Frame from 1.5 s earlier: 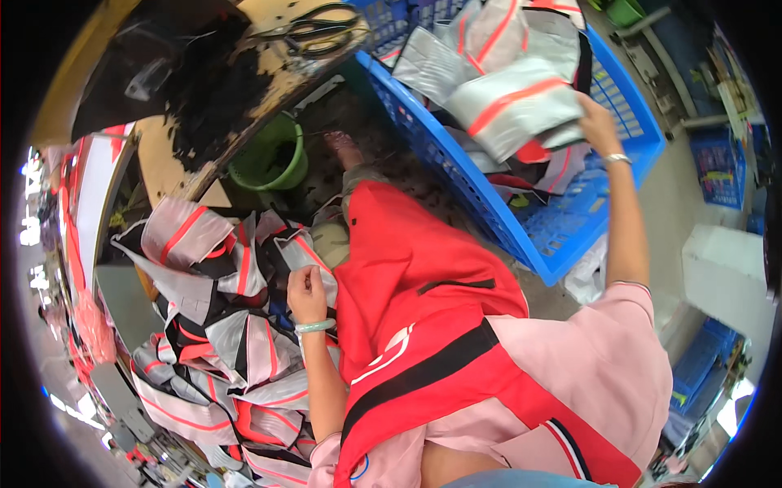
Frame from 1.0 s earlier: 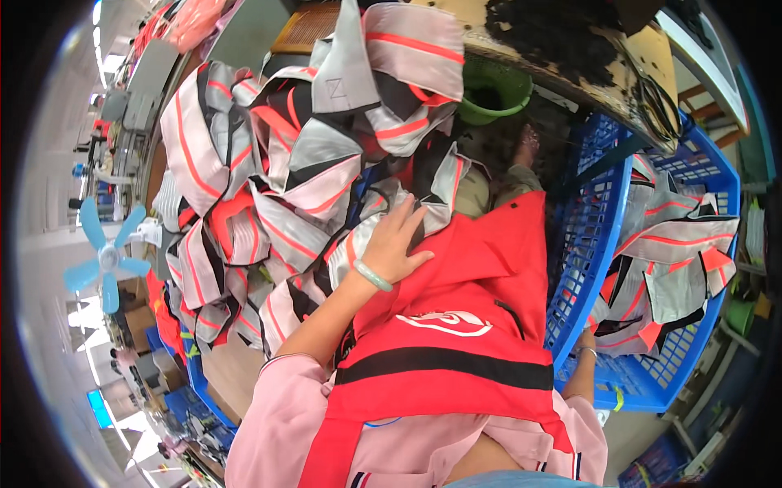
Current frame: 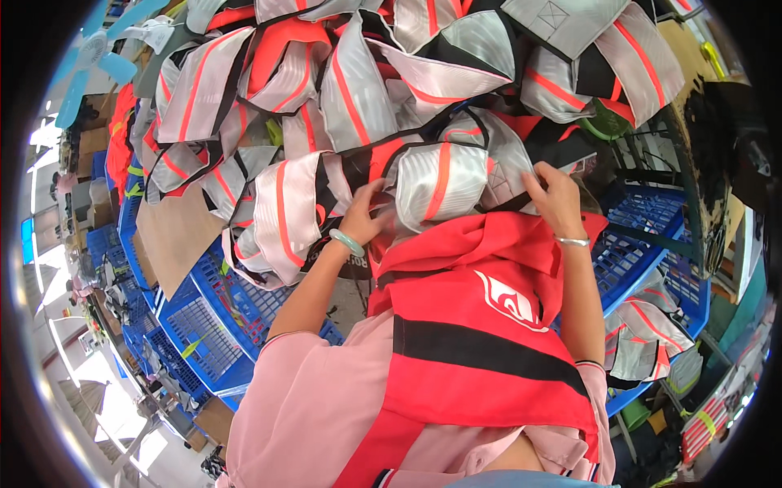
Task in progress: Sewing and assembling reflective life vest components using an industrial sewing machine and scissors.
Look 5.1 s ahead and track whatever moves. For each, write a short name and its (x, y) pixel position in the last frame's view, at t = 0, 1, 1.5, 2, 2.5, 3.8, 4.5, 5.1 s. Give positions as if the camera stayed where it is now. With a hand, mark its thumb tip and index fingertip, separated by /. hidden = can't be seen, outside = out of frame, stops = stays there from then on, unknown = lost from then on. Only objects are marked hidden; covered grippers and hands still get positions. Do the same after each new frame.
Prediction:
grey, black and orange vest piece with white lettering: (495, 165) (568, 186) (609, 144) (575, 239) (603, 241) (593, 214) (539, 246) (560, 258)
grey and black vest piece with orange stripes: (434, 183) (157, 202) (242, 104) (533, 158) (556, 80) (651, 136) stops
left hand: (392, 214)/(382, 182) (499, 130)/(501, 109) (571, 45)/(576, 23) (542, 122)/(518, 88) (514, 49)/(508, 46) (618, 149)/(629, 165) (543, 225)/(532, 220) (631, 259)/(647, 242)
right hand: (525, 179)/(538, 183) (672, 247)/(660, 230) (682, 251)/(673, 218) (611, 265)/(611, 280) (639, 294)/(636, 311) (619, 292)/(612, 267) (622, 262)/(618, 243) (612, 271)/(615, 244)

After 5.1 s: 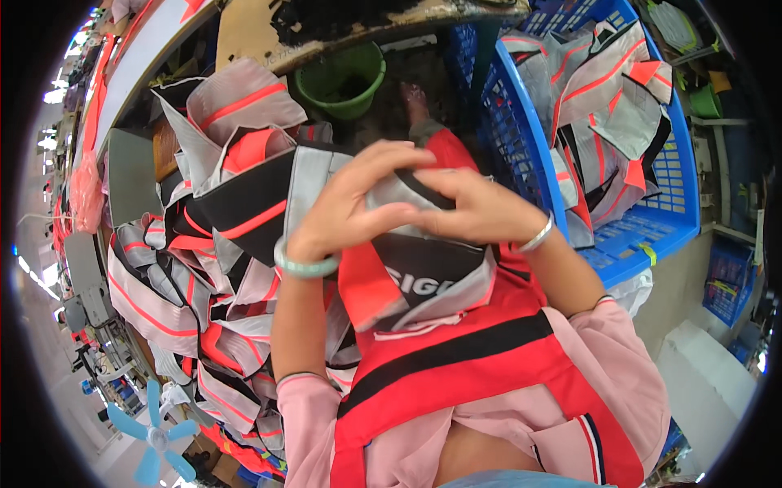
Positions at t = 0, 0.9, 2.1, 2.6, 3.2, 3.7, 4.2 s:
grey, black and orange vest piece with white lettering: (409, 256) (389, 235) (355, 174) (323, 112) (314, 90) (310, 84) (313, 73)
left hand: (406, 201)/(405, 156) (324, 180)/(316, 181) (330, 123)/(327, 114) (317, 31)/(303, 24) outside outside outside
right hand: (423, 221)/(404, 197) (485, 181)/(474, 170) (370, 75)/(361, 70) outside outside outside outside

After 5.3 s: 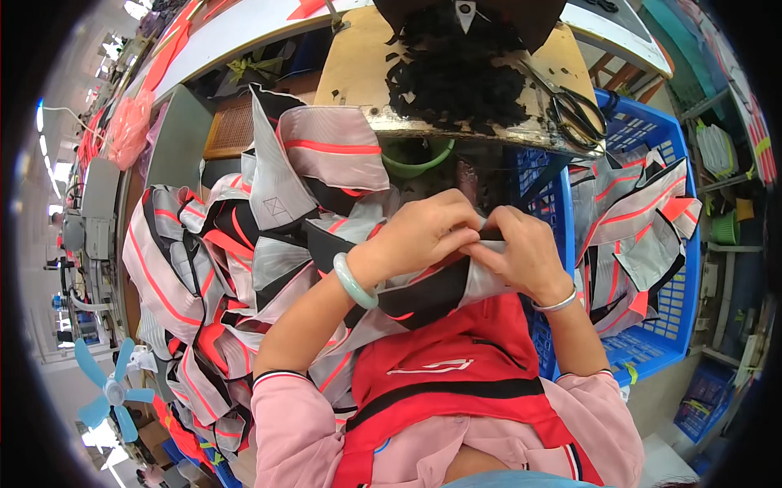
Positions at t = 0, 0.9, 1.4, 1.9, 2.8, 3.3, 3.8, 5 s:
grey, black and orange vest piece with white lettering: (434, 281) (431, 264) (425, 231) (402, 180) (410, 211) (438, 199) (451, 181) (516, 220)
left hand: (469, 241)/(474, 228) (444, 167)/(453, 170) (455, 135)/(450, 130) (425, 52)/(429, 53) (410, 77)/(416, 69) (441, 73)/(441, 70) (437, 50)/(436, 47) (458, 196)/(463, 183)
right hand: (471, 246)/(493, 227) (499, 179)/(497, 168) (503, 136)/(502, 130) (470, 59)/(470, 66) (497, 108)/(485, 118) (473, 70)/(469, 75) (463, 45)/(457, 52) (566, 152)/(566, 129)

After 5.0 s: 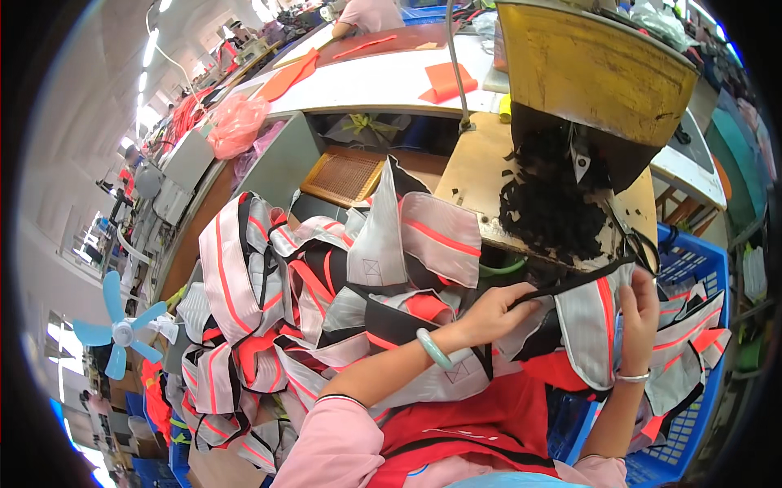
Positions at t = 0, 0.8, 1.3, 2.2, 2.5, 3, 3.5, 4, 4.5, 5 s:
grey, black and orange vest piece with white lettering: (574, 335) (532, 282) (532, 265) (561, 308) (572, 324) (550, 379) (548, 295) (546, 275) (556, 263) (538, 378)
left hand: (536, 307)/(541, 297) (547, 210)/(540, 200) (548, 180)/(542, 175) (578, 275)/(567, 270) (564, 291)/(568, 276) (525, 335)/(530, 325) (534, 214)/(527, 214) (539, 184)/(534, 184) (539, 171)/(535, 174) (567, 319)/(579, 302)
right hand: (625, 287)/(629, 269) (594, 225)/(594, 221) (592, 196)/(588, 195) (535, 316)/(535, 304) (565, 319)/(569, 314) (577, 340)/(583, 322) (581, 230)/(584, 227) (584, 195)/(582, 193) (600, 184)/(596, 186) (561, 346)/(559, 319)

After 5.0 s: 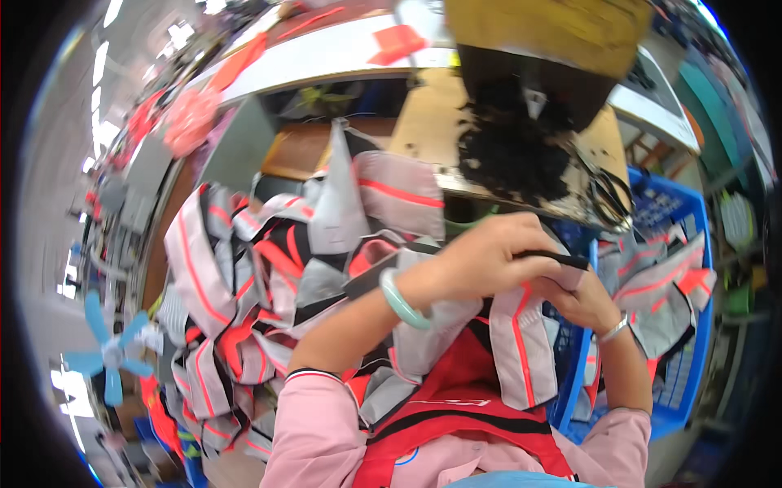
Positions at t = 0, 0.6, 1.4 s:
grey, black and orange vest piece with white lettering: (519, 329) (582, 314) (597, 282)
left hand: (540, 264)/(550, 245) (303, 461)/(316, 474) (383, 456)/(400, 448)
right hand: (539, 293)/(533, 266) (677, 256)/(662, 250) (692, 239)/(670, 232)

